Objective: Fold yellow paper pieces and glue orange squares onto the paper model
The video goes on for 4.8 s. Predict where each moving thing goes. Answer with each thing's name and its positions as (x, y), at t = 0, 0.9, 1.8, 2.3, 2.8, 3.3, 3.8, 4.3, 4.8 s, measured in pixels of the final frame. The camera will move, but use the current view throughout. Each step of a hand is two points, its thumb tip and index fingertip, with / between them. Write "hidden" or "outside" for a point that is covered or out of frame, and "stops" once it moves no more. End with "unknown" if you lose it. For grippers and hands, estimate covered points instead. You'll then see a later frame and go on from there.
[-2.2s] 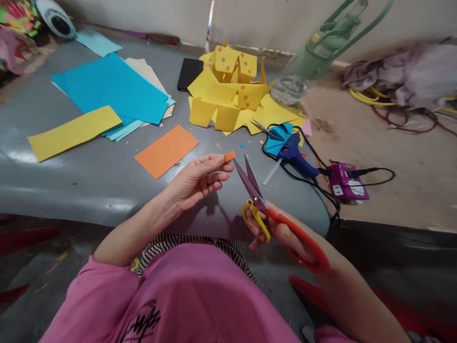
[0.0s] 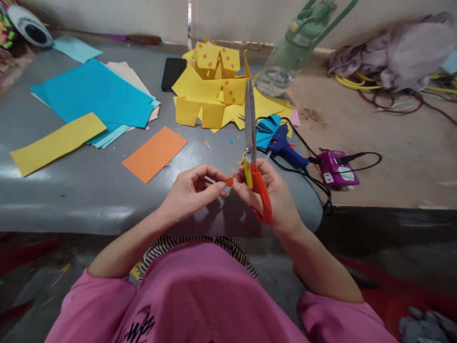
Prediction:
red and yellow handled scissors: (252, 162) (254, 163) (263, 159) (253, 172) (251, 178) (241, 192) (245, 190) (249, 184) (256, 164)
right hand: (224, 185)/(241, 172) (225, 186)/(245, 170) (230, 177)/(247, 170) (224, 188)/(247, 172) (225, 189)/(247, 174) (225, 195)/(243, 182) (231, 197)/(241, 180) (231, 190)/(247, 175) (228, 183)/(248, 169)

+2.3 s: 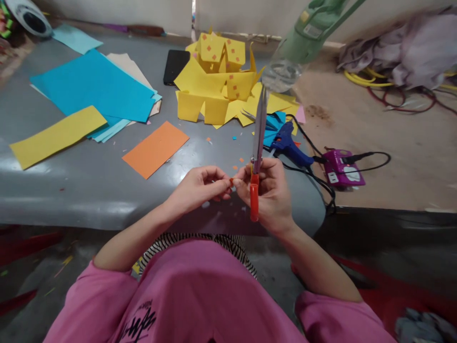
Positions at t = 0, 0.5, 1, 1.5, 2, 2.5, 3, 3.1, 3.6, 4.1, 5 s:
red and yellow handled scissors: (256, 170) (254, 176) (243, 190) (247, 188) (251, 182) (259, 162) (255, 169) (259, 166) (255, 164) stops
left hand: (235, 181)/(227, 186) (236, 179)/(228, 185) (233, 180)/(229, 186) (230, 178)/(230, 185) (229, 180)/(231, 187) (235, 182)/(230, 188) (234, 184)/(228, 189) (234, 184)/(230, 189) (227, 186)/(226, 191) (232, 178)/(225, 185) (231, 180)/(222, 184)
right hand: (226, 186)/(250, 170) (226, 187)/(250, 171) (226, 193)/(245, 180) (232, 195)/(243, 178) (233, 188)/(250, 173) (230, 181)/(250, 167) (228, 188)/(252, 171) (229, 186)/(252, 170) (226, 186)/(248, 169) (227, 186)/(249, 169) (223, 181)/(245, 168)

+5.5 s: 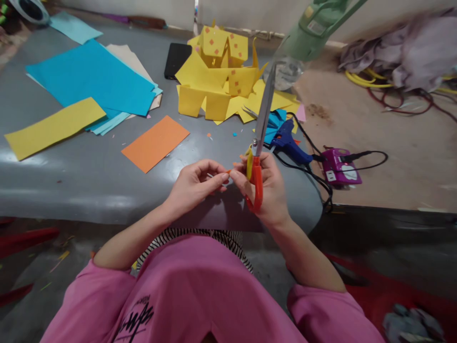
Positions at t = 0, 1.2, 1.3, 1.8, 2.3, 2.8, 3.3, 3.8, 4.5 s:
red and yellow handled scissors: (256, 154) (246, 191) (246, 191) (248, 191) (270, 160) (247, 177) (271, 163) (258, 172) (263, 169)
small orange paper piece: (229, 173) (213, 165) (213, 165) (215, 166) (226, 178) (235, 189) (242, 175) (240, 182) (233, 170)
left hand: (234, 175)/(223, 176) (216, 165)/(203, 167) (216, 165)/(203, 166) (218, 166)/(205, 168) (228, 179)/(219, 178) (225, 192)/(231, 189) (242, 178)/(235, 177) (236, 182)/(232, 185) (237, 169)/(226, 172)
right hand: (226, 172)/(245, 161) (229, 215)/(242, 186) (230, 215)/(241, 187) (231, 213)/(245, 191) (238, 184)/(257, 169) (229, 197)/(245, 176) (240, 178)/(259, 165) (236, 187)/(255, 171) (237, 190)/(257, 170)

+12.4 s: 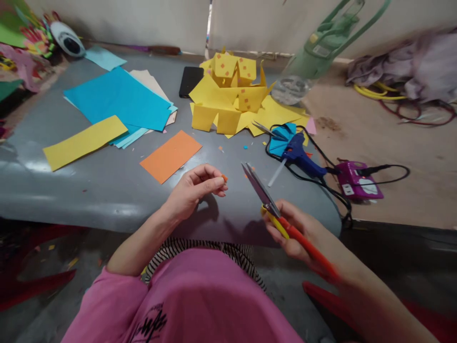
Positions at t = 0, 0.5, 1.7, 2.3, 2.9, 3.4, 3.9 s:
red and yellow handled scissors: (278, 216) (267, 192) (273, 148) (275, 147) (272, 148) (279, 139) (264, 171)
small orange paper piece: (224, 178) (224, 173) (234, 165) (237, 165) (236, 166) (231, 167) hidden
left hand: (226, 177)/(220, 181) (227, 171)/(219, 175) (238, 158)/(235, 163) (242, 146)/(234, 161) (239, 161)/(236, 162) (219, 135)/(216, 138) (173, 153)/(166, 141)
right hand: (268, 237)/(272, 224) (249, 201)/(271, 192) (260, 158)/(279, 149) (260, 160)/(282, 150) (260, 158)/(278, 148) (278, 153)/(290, 139) (269, 181)/(267, 167)

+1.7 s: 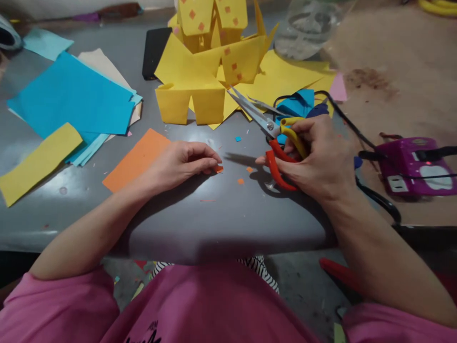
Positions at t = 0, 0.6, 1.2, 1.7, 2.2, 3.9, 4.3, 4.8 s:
red and yellow handled scissors: (275, 136) (278, 136) (274, 136) (284, 120) (263, 171) (251, 183) stops
blue hot glue gun: (319, 112) (319, 112) (319, 112) (319, 112) (319, 112) (444, 5) (235, 106) (223, 111)
left hand: (223, 160)/(221, 166) (225, 143)/(219, 163) (224, 165)/(222, 164) (190, 132)/(191, 135) (144, 160)/(136, 145) (179, 96)/(176, 98) (183, 109)/(183, 98) (185, 105)/(185, 104)
right hand: (256, 154)/(284, 135) (255, 158)/(289, 136) (256, 152)/(283, 133) (284, 141)/(302, 117) (270, 186)/(268, 163) (371, 45)/(334, 35) (218, 127)/(223, 123) (212, 125)/(211, 137)

